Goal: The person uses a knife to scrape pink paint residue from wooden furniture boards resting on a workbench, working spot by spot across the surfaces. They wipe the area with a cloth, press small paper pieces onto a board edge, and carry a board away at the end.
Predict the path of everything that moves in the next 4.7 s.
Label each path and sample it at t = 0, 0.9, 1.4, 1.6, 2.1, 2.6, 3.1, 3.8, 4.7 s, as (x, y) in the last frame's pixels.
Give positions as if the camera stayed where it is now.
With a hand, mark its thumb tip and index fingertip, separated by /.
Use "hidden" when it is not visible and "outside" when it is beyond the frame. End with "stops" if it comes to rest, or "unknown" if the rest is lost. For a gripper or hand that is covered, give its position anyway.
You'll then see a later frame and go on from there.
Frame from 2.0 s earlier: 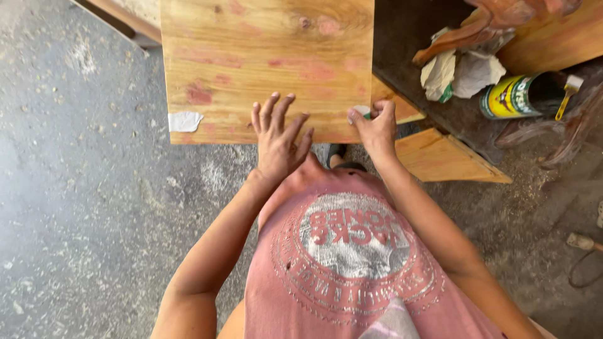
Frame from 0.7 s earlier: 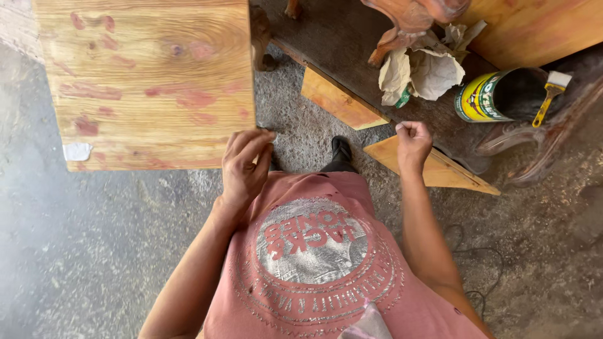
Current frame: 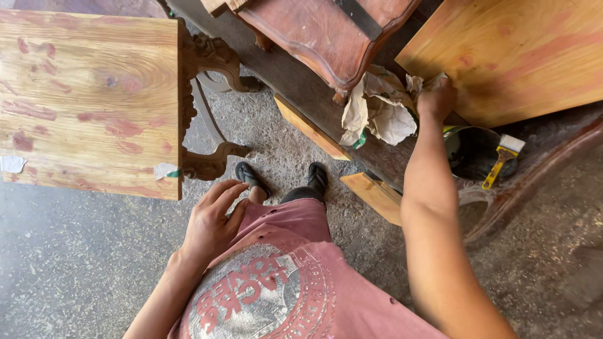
crumpled paper sheet: (392, 115) (392, 122) (372, 137) (393, 113) stops
small torn white paper piece: hidden hidden hidden (273, 177) (158, 240) (41, 232) (33, 196) (34, 197) (39, 204)
left hand: (244, 202)/(244, 186) (347, 158)/(338, 123) (331, 135)/(333, 136) (293, 117)/(296, 117) (253, 169)/(254, 165) (216, 177)/(222, 176) (209, 152)/(203, 157) (221, 182)/(218, 155) (225, 183)/(214, 147)
right hand: (433, 81)/(444, 69) (407, 101)/(409, 101) (351, 155)/(353, 158) (399, 105)/(400, 110) (254, 204)/(247, 185) (218, 173)/(221, 170) (222, 147)/(227, 145) (224, 181)/(223, 151) (225, 180)/(221, 146)

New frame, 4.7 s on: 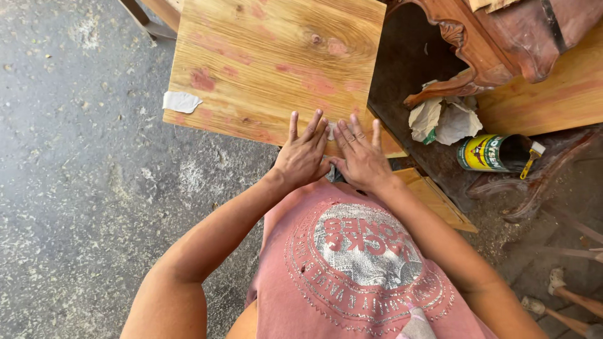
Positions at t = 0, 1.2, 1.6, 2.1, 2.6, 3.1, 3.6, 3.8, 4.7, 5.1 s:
square wooden board with pink patches: (275, 66) (285, 62) (297, 59) (304, 25) outside outside (32, 52) (59, 49) outside outside
small torn white paper piece: (332, 132) (336, 119) stops
left hand: (330, 160)/(324, 126) (199, 129)/(178, 124) (197, 104)/(193, 103) (226, 121)/(230, 119) (122, 119)/(131, 116) (16, 121)/(28, 122) outside (27, 27)/(27, 31) outside outside/(47, 1)
right hand: (332, 158)/(337, 124) (348, 118)/(345, 118) (374, 131)/(373, 131) (434, 121)/(438, 121) outside/(171, 0) (35, 13)/(41, 26) (131, 95)/(136, 101) (123, 110)/(131, 114) (44, 54)/(46, 61) outside

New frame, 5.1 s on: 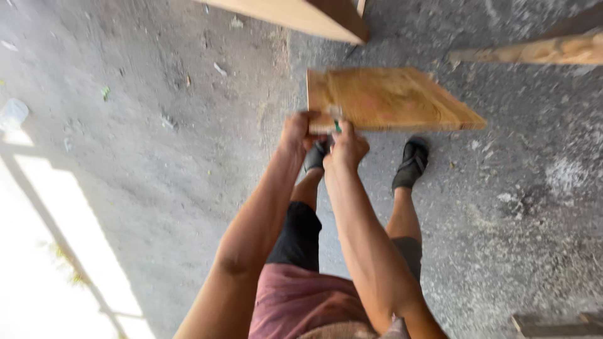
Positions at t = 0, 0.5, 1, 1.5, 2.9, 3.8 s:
square wooden board with pink patches: (382, 99) (370, 87) (379, 65) (386, 53) (377, 51) (377, 51)
left hand: (319, 106)/(325, 107) (304, 70)/(312, 74) (310, 36)/(321, 50) (279, 43)/(299, 56) (312, 95)/(302, 69) (361, 148)/(354, 133)
right hand: (345, 111)/(344, 122) (326, 102)/(326, 109) (414, 78)/(417, 69) (410, 75)/(425, 45) (374, 171)/(391, 147) (449, 182)/(469, 152)

